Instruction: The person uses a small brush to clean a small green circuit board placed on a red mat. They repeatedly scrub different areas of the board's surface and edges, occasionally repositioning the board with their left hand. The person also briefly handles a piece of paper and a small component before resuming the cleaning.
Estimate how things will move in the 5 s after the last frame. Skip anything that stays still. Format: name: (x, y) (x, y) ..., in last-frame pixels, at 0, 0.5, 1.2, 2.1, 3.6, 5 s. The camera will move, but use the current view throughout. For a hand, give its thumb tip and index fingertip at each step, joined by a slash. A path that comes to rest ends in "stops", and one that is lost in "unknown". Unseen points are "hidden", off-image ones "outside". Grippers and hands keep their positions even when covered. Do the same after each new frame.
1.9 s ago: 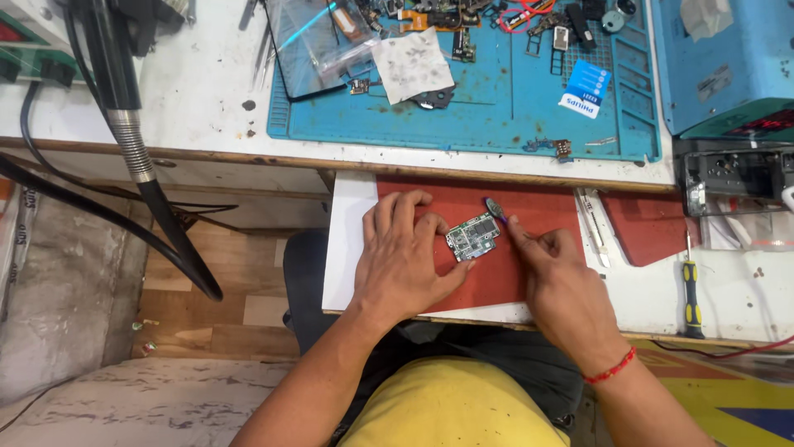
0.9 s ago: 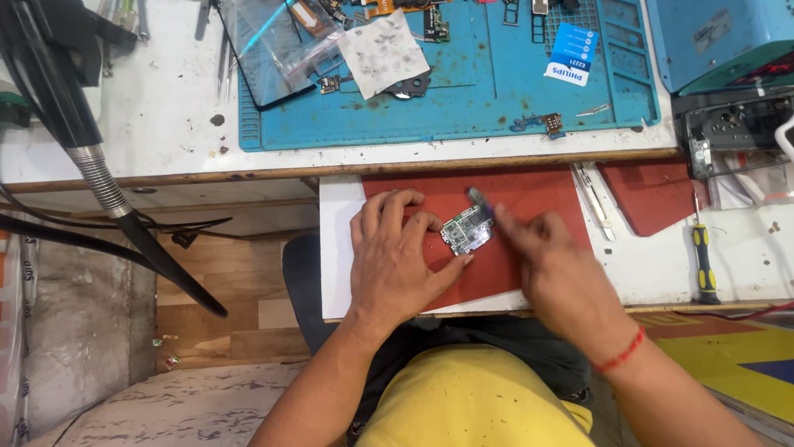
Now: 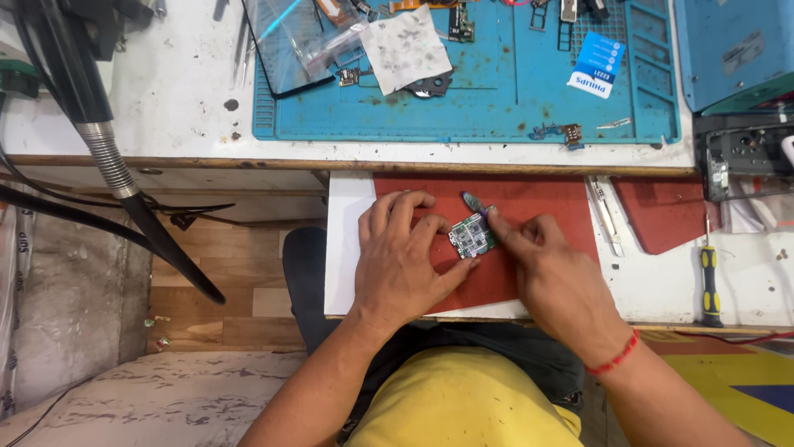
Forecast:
purple and teal toothbrush: (481, 210) (498, 216) (502, 219) (476, 251) (473, 249) (481, 239)
right hand: (527, 261)/(499, 218) (547, 265)/(512, 220) (550, 261)/(517, 217) (521, 295)/(485, 255) (525, 293)/(482, 246) (533, 285)/(488, 238)

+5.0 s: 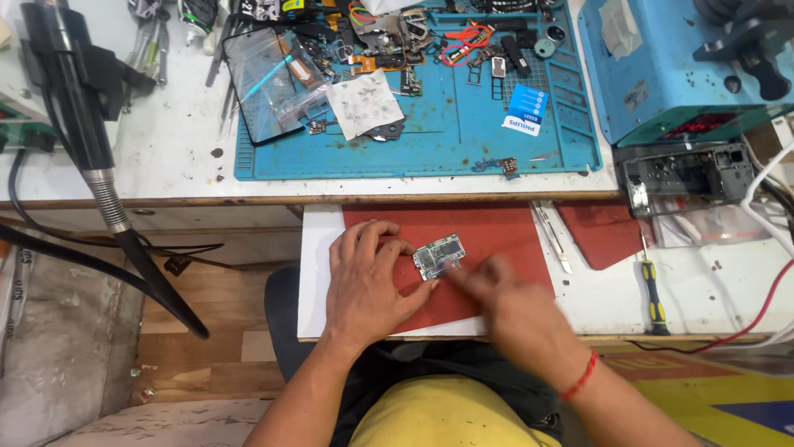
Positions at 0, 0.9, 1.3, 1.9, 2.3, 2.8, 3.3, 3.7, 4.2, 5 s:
purple and teal toothbrush: (444, 263) (458, 240) (439, 277) (462, 250) (441, 271) (446, 274) (436, 278) (458, 245) (425, 258) (449, 257)
right hand: (494, 303)/(450, 263) (501, 278)/(471, 239) (482, 317)/(448, 278) (504, 288)/(474, 246) (490, 312)/(447, 269) (494, 314)/(453, 274) (486, 320)/(443, 277) (504, 292)/(471, 248) (480, 298)/(438, 262) (497, 296)/(459, 254)

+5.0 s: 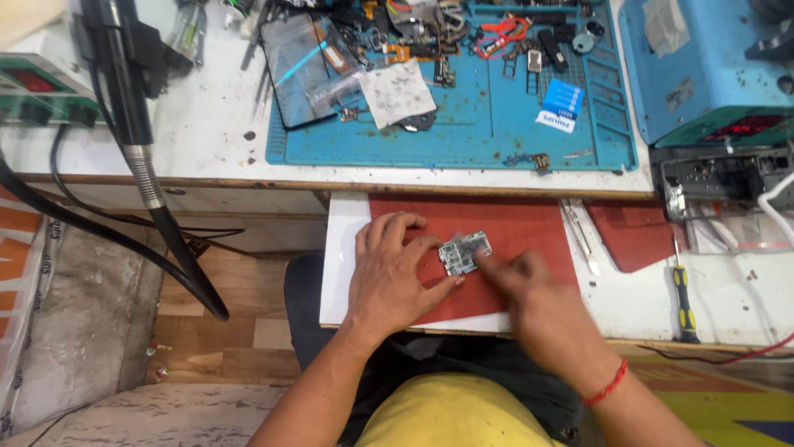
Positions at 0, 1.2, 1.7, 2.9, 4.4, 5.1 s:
purple and teal toothbrush: (471, 253) (479, 240) (479, 241) (488, 246) (449, 271) (437, 274)
left hand: (459, 284)/(437, 246) (455, 284)/(431, 253) (453, 285)/(431, 255) (460, 280)/(435, 250) (416, 296)/(431, 272) (413, 293)/(422, 284)
right hand: (517, 295)/(481, 251) (517, 286)/(492, 240) (522, 288)/(494, 242) (529, 290)/(503, 246) (480, 271)/(475, 227) (483, 257)/(471, 227)

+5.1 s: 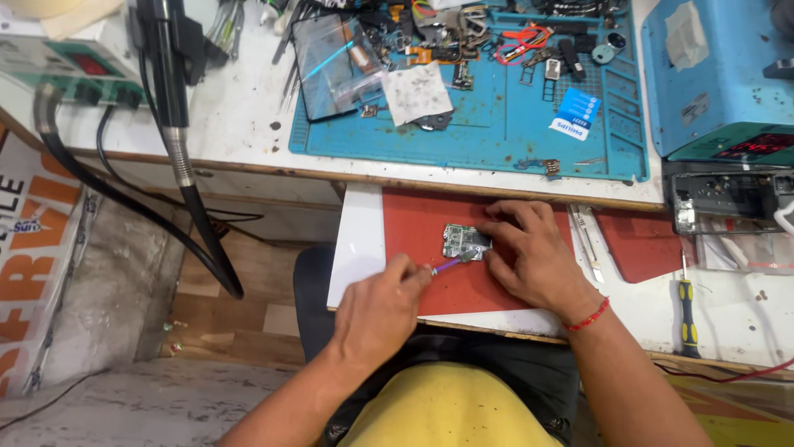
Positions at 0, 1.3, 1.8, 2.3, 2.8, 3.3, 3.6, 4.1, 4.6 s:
purple and teal toothbrush: (444, 266) (445, 256) (425, 240) (447, 252) (445, 251) (456, 241) (462, 245) (459, 248) (447, 262)
left hand: (420, 281)/(429, 274) (419, 274)/(439, 259) (401, 264)/(409, 249) (422, 267)/(435, 254) (423, 268)/(433, 256) (427, 267)/(441, 249) (428, 276)/(444, 253) (426, 268)/(447, 251) (415, 285)/(435, 267)

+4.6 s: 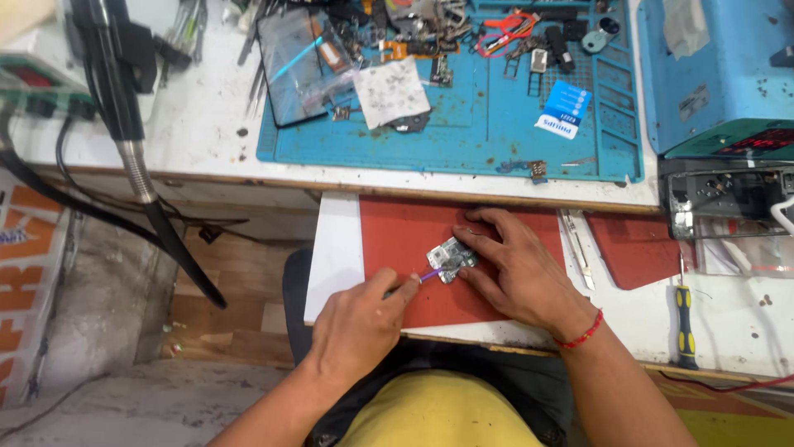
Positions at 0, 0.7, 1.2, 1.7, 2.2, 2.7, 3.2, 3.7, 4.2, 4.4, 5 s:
purple and teal toothbrush: (431, 274) (431, 275) (418, 264) (410, 247) (428, 261) (408, 264) (412, 251) (440, 268) (433, 254) (434, 268) (414, 280)
left hand: (397, 299)/(417, 280) (402, 295)/(413, 279) (394, 284)/(404, 275) (385, 272)/(392, 257) (408, 281)/(414, 270) (384, 282)/(394, 265) (382, 277)/(396, 256) (411, 288)/(422, 271) (410, 276)/(419, 260) (399, 287)/(417, 269) (390, 299)/(398, 280)
right hand: (467, 272)/(460, 230) (469, 267)/(459, 228) (467, 269)/(468, 229) (473, 267)/(468, 229) (475, 260)/(472, 231) (481, 255)/(475, 229) (480, 253)/(475, 230) (475, 255)/(469, 226) stops

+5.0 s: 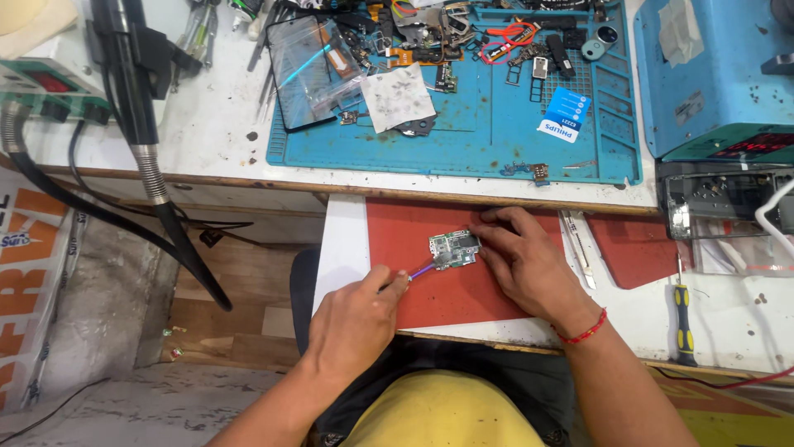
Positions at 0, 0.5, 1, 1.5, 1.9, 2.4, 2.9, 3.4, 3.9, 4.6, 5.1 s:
purple and teal toothbrush: (421, 272) (418, 264) (421, 257) (435, 276) (421, 263) (425, 267) (426, 264) (442, 274) (428, 258) (433, 263) (439, 268)
small green circuit board: (454, 250) (451, 246) (448, 250) (453, 250) (452, 253) (454, 256) (453, 249) (451, 249) (445, 229) (443, 241) (449, 244)
left hand: (397, 290)/(405, 272) (385, 287)/(405, 266) (396, 275)/(407, 259) (408, 290)/(419, 278) (405, 280)/(410, 268) (403, 290)/(408, 280) (407, 289)/(417, 276) (409, 301)/(422, 290) (406, 287)/(411, 271) (406, 288)/(418, 273) (359, 261)/(345, 247)
right hand: (482, 253)/(473, 226) (481, 250)/(474, 226) (478, 254)/(468, 227) (469, 267)/(467, 225) (467, 270)/(465, 230) (475, 274)/(471, 236) (481, 259)/(472, 226) (477, 254)/(469, 225) (464, 258)/(470, 222) (468, 252)/(461, 220) (485, 260)/(472, 241)

